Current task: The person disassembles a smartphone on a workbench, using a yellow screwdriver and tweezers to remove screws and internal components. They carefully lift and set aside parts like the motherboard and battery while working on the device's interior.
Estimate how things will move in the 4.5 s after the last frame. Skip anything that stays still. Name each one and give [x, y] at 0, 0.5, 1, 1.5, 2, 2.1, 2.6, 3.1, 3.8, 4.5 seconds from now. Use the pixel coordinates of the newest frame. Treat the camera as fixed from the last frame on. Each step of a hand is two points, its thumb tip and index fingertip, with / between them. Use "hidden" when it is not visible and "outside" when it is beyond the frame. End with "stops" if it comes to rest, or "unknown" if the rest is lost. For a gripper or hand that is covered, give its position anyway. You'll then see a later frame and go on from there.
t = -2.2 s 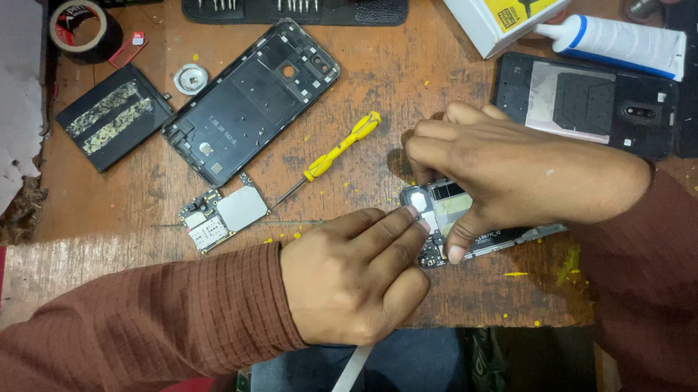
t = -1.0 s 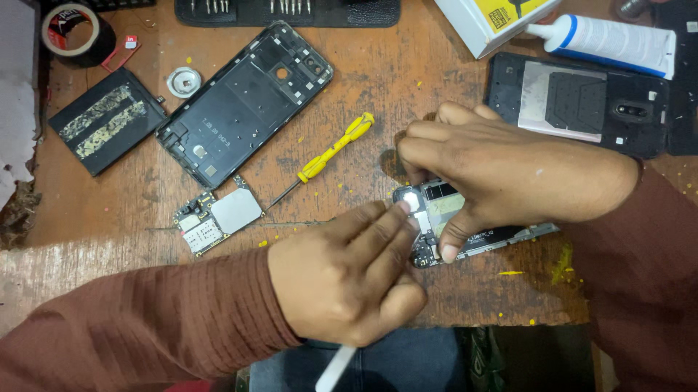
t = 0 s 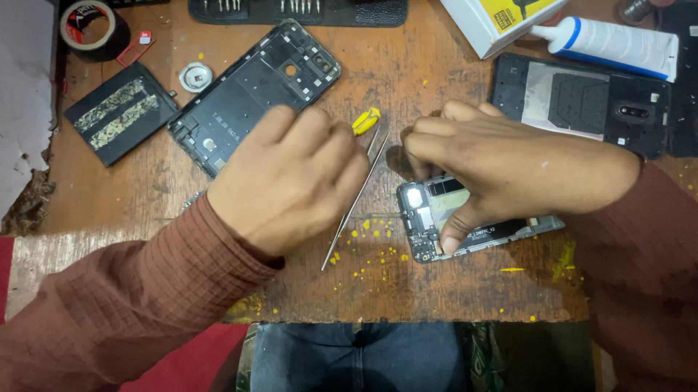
yellow screwdriver: [362, 124] [343, 121] [444, 184] [447, 200] [455, 207] [474, 219] [470, 211] [443, 217] stops
left hand: [341, 173]/[341, 153] [344, 147]/[328, 117] [424, 207]/[455, 130] [429, 217]/[458, 159] [434, 221]/[473, 160] [448, 238]/[484, 180] [466, 237]/[497, 170] [464, 248]/[491, 169] [454, 250]/[501, 198] [453, 244]/[468, 183]
right hand: [444, 265]/[419, 182] [448, 254]/[425, 181] [441, 221]/[410, 183] [450, 233]/[428, 178] [445, 230]/[437, 179] [439, 226]/[431, 178] [452, 222]/[432, 176] [445, 225]/[432, 174] [458, 209]/[431, 176] [442, 227]/[433, 178]

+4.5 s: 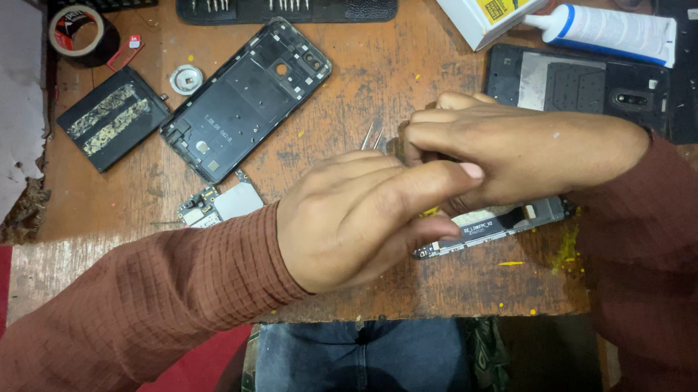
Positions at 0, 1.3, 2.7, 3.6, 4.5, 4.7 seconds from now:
yellow screwdriver: [430, 212] hidden [342, 92] [319, 88] stops
metal tweezers: [371, 142] [371, 142] [371, 142] [279, 259] [320, 344] [313, 346]
left hand: [445, 237]/[455, 174] [445, 250]/[462, 195] [329, 133]/[321, 124] [369, 211]/[352, 182] [375, 304]/[379, 283] [372, 302]/[372, 283]
right hand: [437, 222]/[427, 174] [450, 221]/[421, 174] [427, 215]/[387, 77] [444, 227]/[414, 174] stops

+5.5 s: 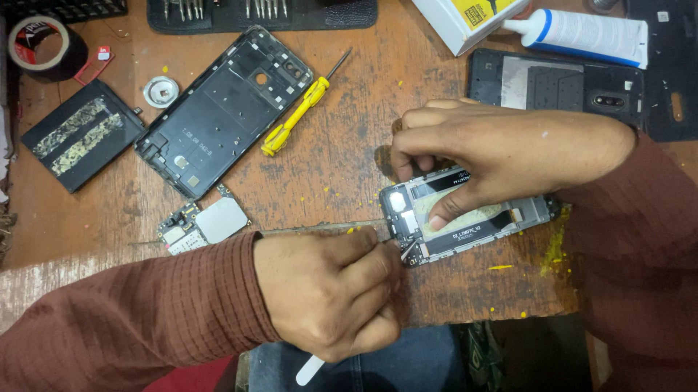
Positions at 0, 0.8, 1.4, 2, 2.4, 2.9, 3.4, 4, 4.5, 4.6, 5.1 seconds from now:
metal tweezers: [317, 362] [322, 362] [313, 355] [315, 360] [299, 350] [315, 359] [315, 361] [311, 358] stops
left hand: [374, 321]/[372, 296] [384, 303]/[372, 286] [363, 308]/[367, 285] [377, 312]/[369, 288] [359, 300]/[354, 284] [359, 302]/[355, 286] [371, 304]/[368, 285] [365, 290]/[352, 278] [373, 295]/[362, 278] [368, 297]/[368, 274] [366, 296]/[368, 273]

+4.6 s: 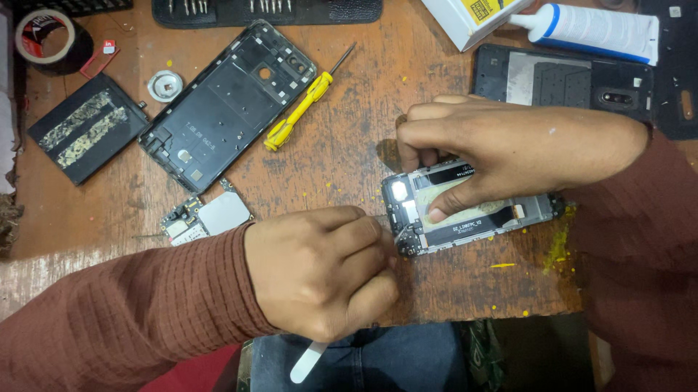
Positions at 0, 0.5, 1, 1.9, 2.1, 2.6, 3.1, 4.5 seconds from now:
metal tweezers: [317, 348] [319, 349] [332, 360] [341, 347] [334, 342] [337, 341] [304, 329] [329, 260]
opened smartphone chassis: [468, 204] [468, 204] [468, 203] [468, 205] [469, 205] [467, 204] [462, 209] [422, 244]
left hand: [373, 292]/[374, 268] [371, 291]/[373, 268] [372, 306]/[371, 281] [371, 288]/[373, 264] [381, 273]/[372, 263] [373, 276]/[353, 266] [363, 264]/[355, 257] [378, 235]/[383, 209]
right hand: [437, 227]/[414, 169] [434, 231]/[412, 169] [430, 230]/[415, 171] [432, 227]/[416, 168] [432, 229]/[402, 160] [424, 231]/[413, 167] [424, 229]/[413, 167] [440, 202]/[486, 218]

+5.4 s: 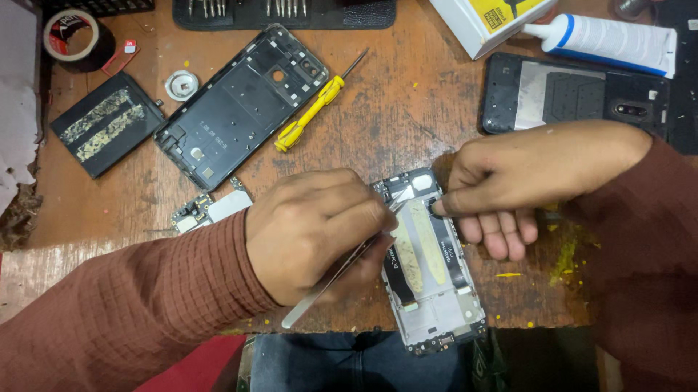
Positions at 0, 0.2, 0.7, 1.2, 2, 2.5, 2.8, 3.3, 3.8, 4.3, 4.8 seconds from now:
metal tweezers: [344, 267] [345, 266] [347, 262] [344, 257] [365, 270] [364, 259] [363, 256] [349, 239] [357, 242] [343, 235] [357, 251]
left hand: [379, 241]/[382, 226] [378, 243]/[381, 226] [379, 244]/[384, 228] [380, 246]/[387, 225] [367, 272]/[388, 230] [368, 255]/[392, 227] [372, 248]/[398, 221] [390, 234]/[393, 214] [376, 242]/[392, 220] [383, 238]/[383, 222] [388, 243]/[395, 222]
right hand: [432, 209]/[481, 245] [433, 222]/[487, 243] [428, 222]/[481, 245] [427, 223]/[481, 246] [421, 222]/[473, 243] [445, 211]/[463, 185] [436, 215]/[429, 171] [426, 209]/[417, 174] [426, 199]/[406, 175] [434, 199]/[402, 178] [442, 204]/[406, 179]

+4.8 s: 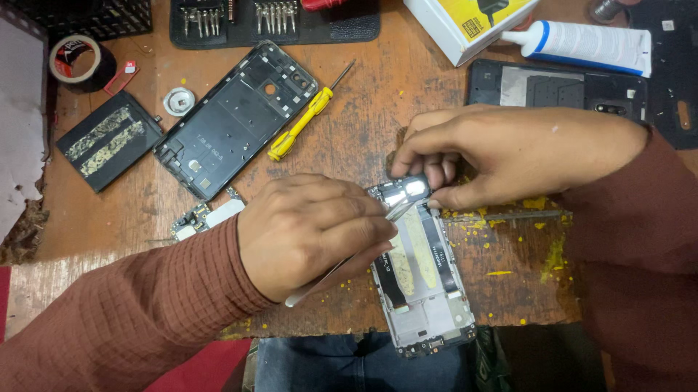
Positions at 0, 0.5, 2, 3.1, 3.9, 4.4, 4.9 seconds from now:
metal tweezers: [349, 256] [359, 259] [386, 256] [385, 234] [340, 190] [329, 179] [299, 179]
small black and silver speaker module: [409, 191] [409, 191] [409, 191] [403, 195] [400, 168] [362, 153] [366, 151]
left hand: [380, 247]/[385, 226] [371, 257]/[391, 227] [385, 275]/[389, 244] [371, 285]/[375, 234] [380, 220]/[377, 165] [346, 185]/[356, 159] [329, 167]/[349, 136]
right hand: [434, 208]/[398, 183] [434, 206]/[391, 180] [430, 209]/[390, 180] [418, 213]/[389, 184] [401, 162]/[389, 160] [432, 101]/[412, 95] [436, 218]/[399, 187]

